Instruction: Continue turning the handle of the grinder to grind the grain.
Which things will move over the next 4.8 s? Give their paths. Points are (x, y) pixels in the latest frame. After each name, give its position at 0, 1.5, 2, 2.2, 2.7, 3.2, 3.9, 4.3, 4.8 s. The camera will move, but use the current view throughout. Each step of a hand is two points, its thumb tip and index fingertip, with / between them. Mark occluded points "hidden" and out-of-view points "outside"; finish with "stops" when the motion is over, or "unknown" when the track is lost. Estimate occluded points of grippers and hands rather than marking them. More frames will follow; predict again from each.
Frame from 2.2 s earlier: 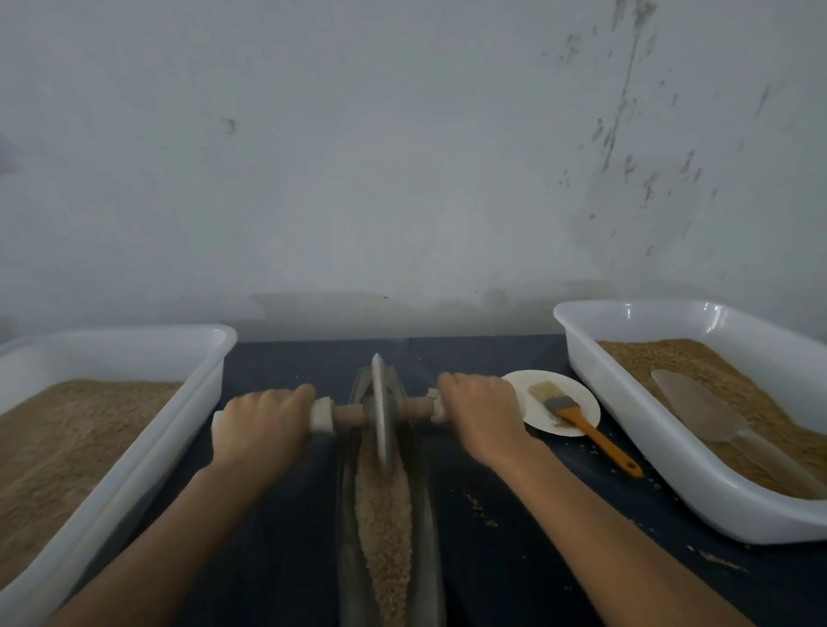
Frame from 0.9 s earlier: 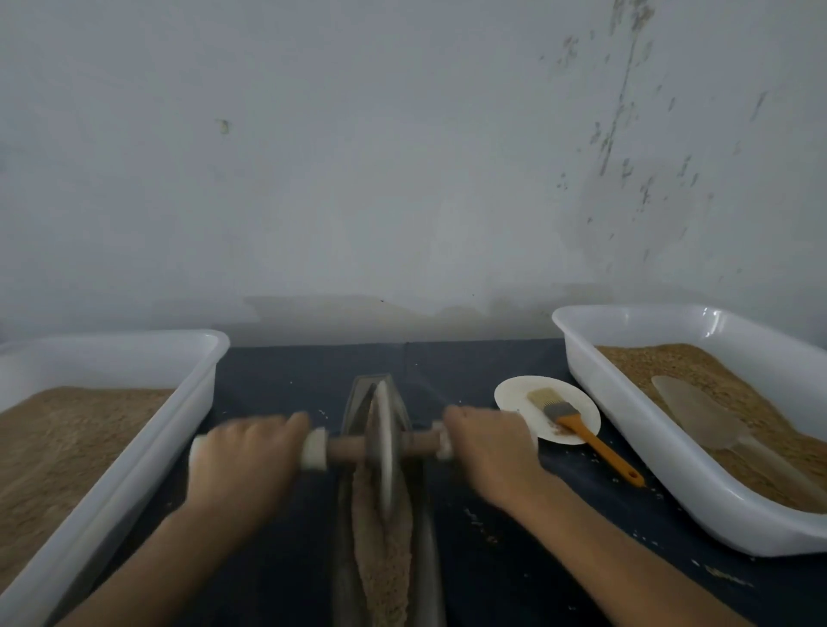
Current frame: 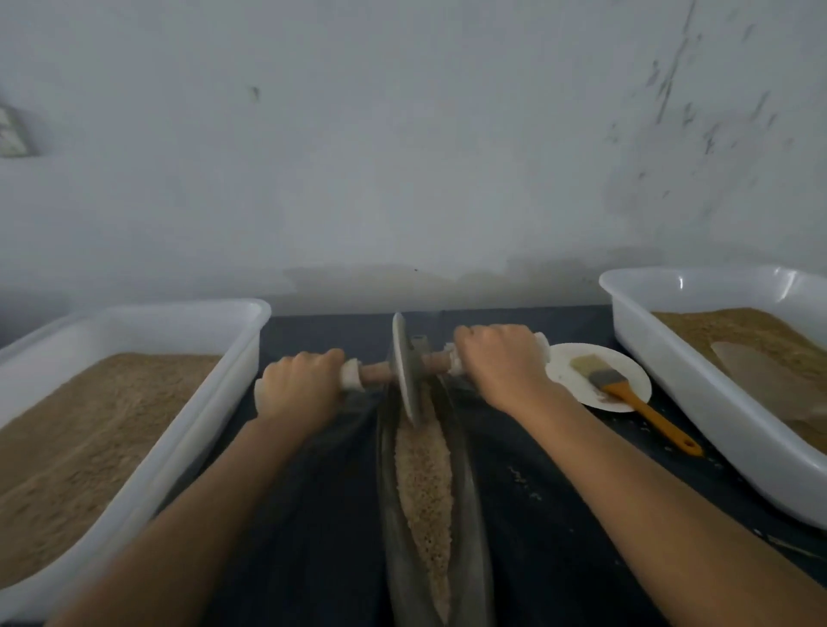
metal grinding wheel with wooden handle: (406, 368) (421, 367) (451, 504) (423, 378) (458, 534) (433, 412) (417, 401) (436, 456) (444, 494)
left hand: (343, 379)/(335, 376) (351, 372)/(346, 367) (315, 546)/(318, 511) (349, 380)/(343, 376) (296, 572)/(302, 548) (355, 414)/(348, 405) (352, 409)/(339, 408) (344, 464)/(330, 459) (329, 526)/(318, 512)
right hand: (476, 367)/(473, 351) (470, 373)/(478, 357) (555, 538)/(543, 503) (478, 386)/(490, 370) (584, 555)/(574, 522) (493, 428)/(509, 413) (488, 401)/(490, 383) (506, 460)/(521, 448) (539, 505)/(541, 478)

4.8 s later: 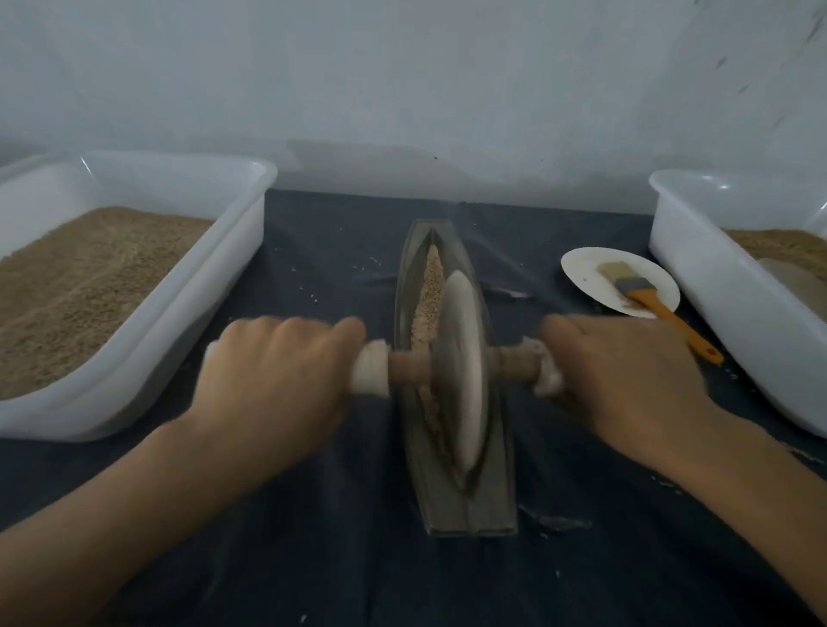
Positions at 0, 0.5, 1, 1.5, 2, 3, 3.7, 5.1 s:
metal grinding wheel with wooden handle: (461, 367) (442, 253) (441, 309) (463, 376) (444, 257) (443, 394) (452, 383) (449, 355)
left hand: (341, 386)/(334, 367) (374, 258)/(364, 250) (367, 310)/(356, 293) (337, 404)/(343, 365) (377, 254)/(367, 241) (328, 453)/(332, 402) (328, 427)/(336, 387) (349, 381)/(349, 349)
right hand: (552, 389)/(564, 362) (492, 264)/(506, 249) (520, 318)/(520, 302) (552, 424)/(564, 382) (485, 277)/(503, 262) (559, 416)/(559, 391) (558, 408)/(561, 381) (564, 385)/(561, 359)

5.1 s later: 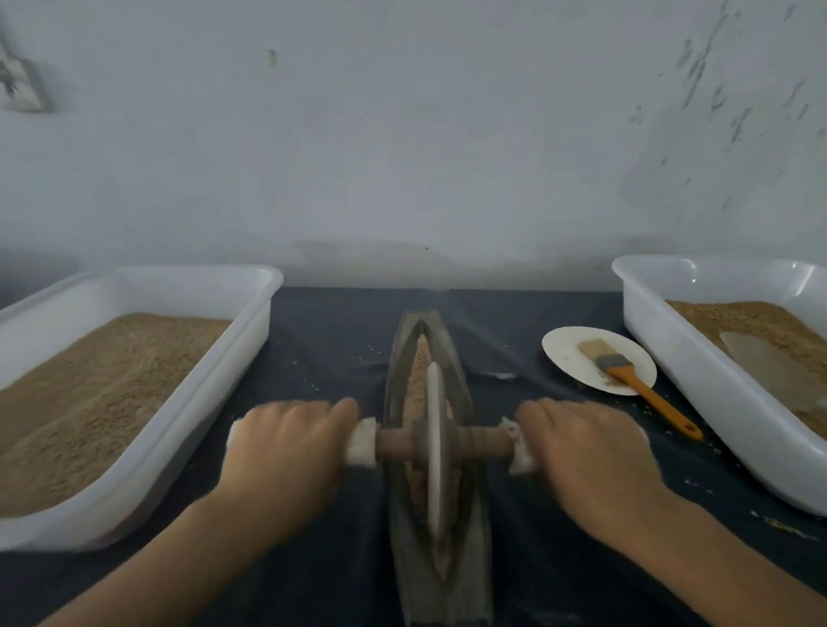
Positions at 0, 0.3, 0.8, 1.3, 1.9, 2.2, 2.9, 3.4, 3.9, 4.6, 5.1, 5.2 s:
metal grinding wheel with wooden handle: (435, 445) (434, 409) (455, 478) (427, 364) (430, 339) (451, 466) (445, 433) (418, 342) (457, 469) (458, 496) (437, 411) (443, 473)
left hand: (343, 475)/(341, 445) (348, 425)/(346, 404) (306, 512)/(322, 478) (365, 368)/(353, 359) (360, 340)/(355, 337) (335, 489)/(336, 464) (349, 446)/(344, 426) (360, 354)/(350, 351) (321, 515)/(324, 475) (298, 563)/(314, 509) (352, 415)/(346, 398) (326, 499)/(327, 467)
right hand: (548, 469)/(540, 444) (515, 423)/(515, 401) (563, 515)/(558, 478) (486, 372)/(495, 358) (475, 343)/(488, 333) (541, 491)/(552, 465) (515, 453)/(532, 434) (488, 340)/(491, 329) (545, 508)/(545, 469) (571, 531)/(558, 489) (504, 426)/(514, 408) (553, 489)/(550, 465)

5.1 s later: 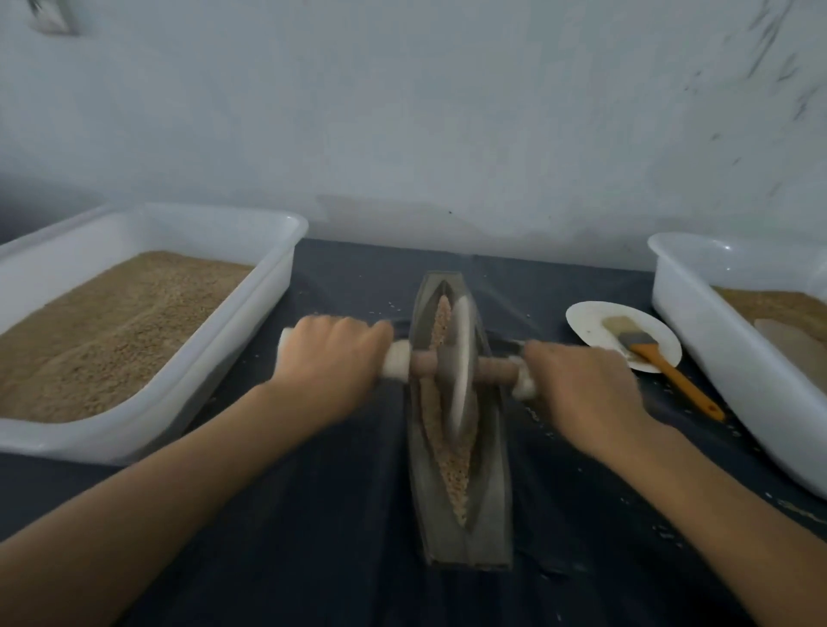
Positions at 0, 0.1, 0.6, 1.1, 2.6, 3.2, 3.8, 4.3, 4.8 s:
metal grinding wheel with wooden handle: (459, 368) (464, 426) (442, 301) (468, 416) (473, 424) (474, 433) (450, 355) (459, 317) (465, 445)
left hand: (374, 365)/(370, 346) (346, 440)/(352, 408) (385, 308)/(374, 299) (347, 433)/(354, 400) (330, 440)/(341, 417) (337, 435)/(344, 417) (365, 370)/(360, 353) (369, 309)/(369, 298) (314, 471)/(323, 438)
right hand: (524, 390)/(537, 373) (571, 452)/(573, 428) (517, 315)/(521, 301) (541, 446)/(560, 418) (551, 462)/(564, 428) (558, 482)/(558, 438) (529, 373)/(529, 353) (511, 328)/(527, 320) (593, 485)/(595, 456)

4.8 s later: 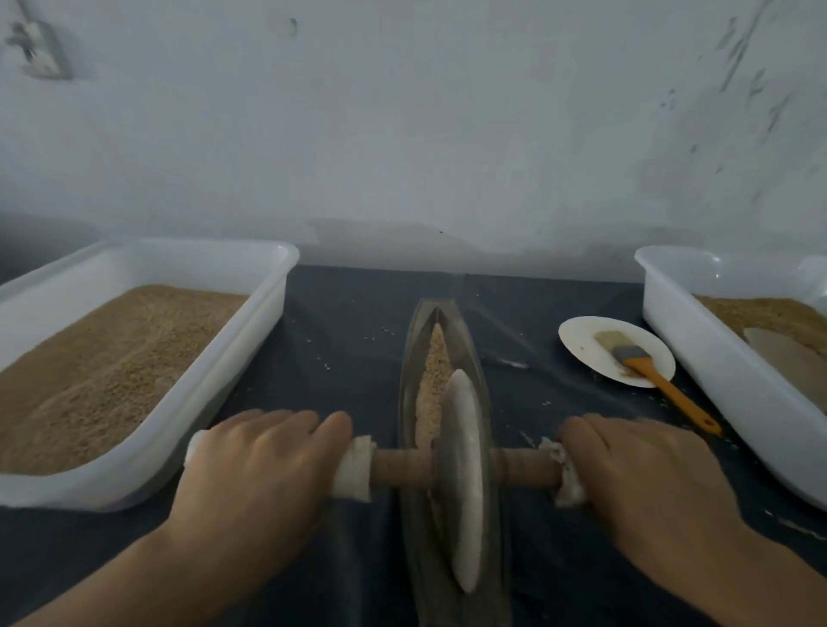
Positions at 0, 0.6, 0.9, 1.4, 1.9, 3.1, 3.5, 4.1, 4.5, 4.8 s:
metal grinding wheel with wooden handle: (461, 474) (455, 406) (457, 436) (459, 436) (450, 328) (465, 445) (440, 370) (449, 330) (464, 485) (434, 340)
left hand: (309, 508)/(317, 475) (357, 415)/(357, 396) (345, 470)/(349, 434) (353, 462)/(359, 429) (384, 332)/(374, 317) (373, 446)/(375, 415) (375, 375)/(371, 360) (379, 324)/(375, 317) (328, 547)/(340, 491) (381, 347)/(367, 344)
right hand: (594, 509)/(592, 480) (550, 436)/(551, 410) (559, 463)/(560, 435) (546, 475)/(544, 440) (497, 334)/(506, 324) (526, 462)/(549, 446) (516, 378)/(514, 363) (491, 340)/(507, 327) (594, 530)/(578, 482) (507, 344)/(508, 326)

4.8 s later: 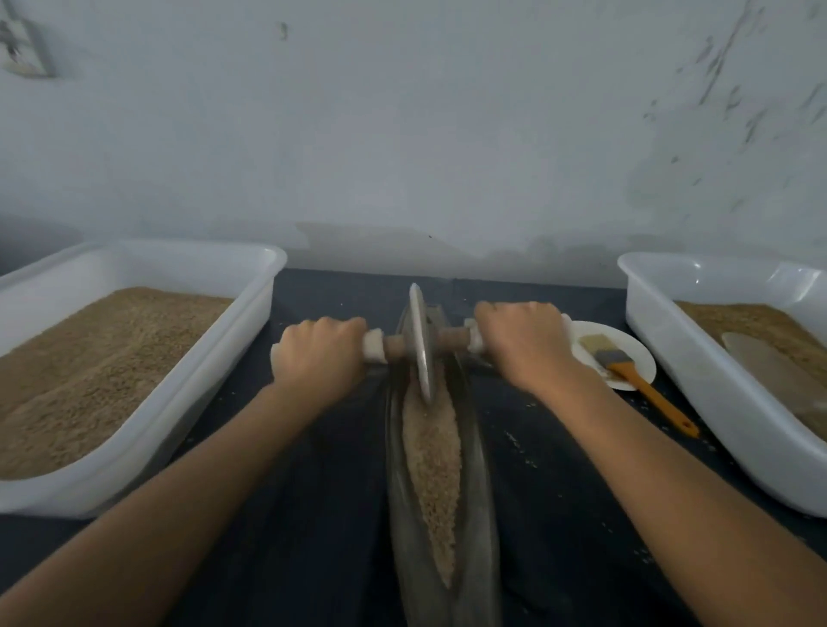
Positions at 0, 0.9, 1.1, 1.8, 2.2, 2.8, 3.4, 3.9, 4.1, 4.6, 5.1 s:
metal grinding wheel with wooden handle: (420, 344) (431, 344) (460, 460) (446, 433) (433, 354) (445, 444) (456, 489) (445, 372) (441, 467) (419, 358) (435, 372)
left hand: (367, 351)/(353, 348) (367, 340)/(358, 333) (319, 487)/(336, 454) (350, 452)/(353, 424) (369, 349)/(361, 340) (333, 480)/(342, 441) (304, 501)/(314, 489) (367, 365)/(361, 351) (324, 504)/(322, 472) (365, 364)/(347, 360) (360, 368)/(351, 359)
right hand: (492, 348)/(493, 330) (489, 351)/(496, 337) (532, 500)/(545, 461) (526, 456)/(537, 432) (492, 369)/(500, 354) (539, 487)/(539, 452) (558, 537)/(564, 493) (495, 398)/(515, 381) (561, 469)/(562, 460) (518, 371)/(510, 354) (500, 381)/(507, 366)

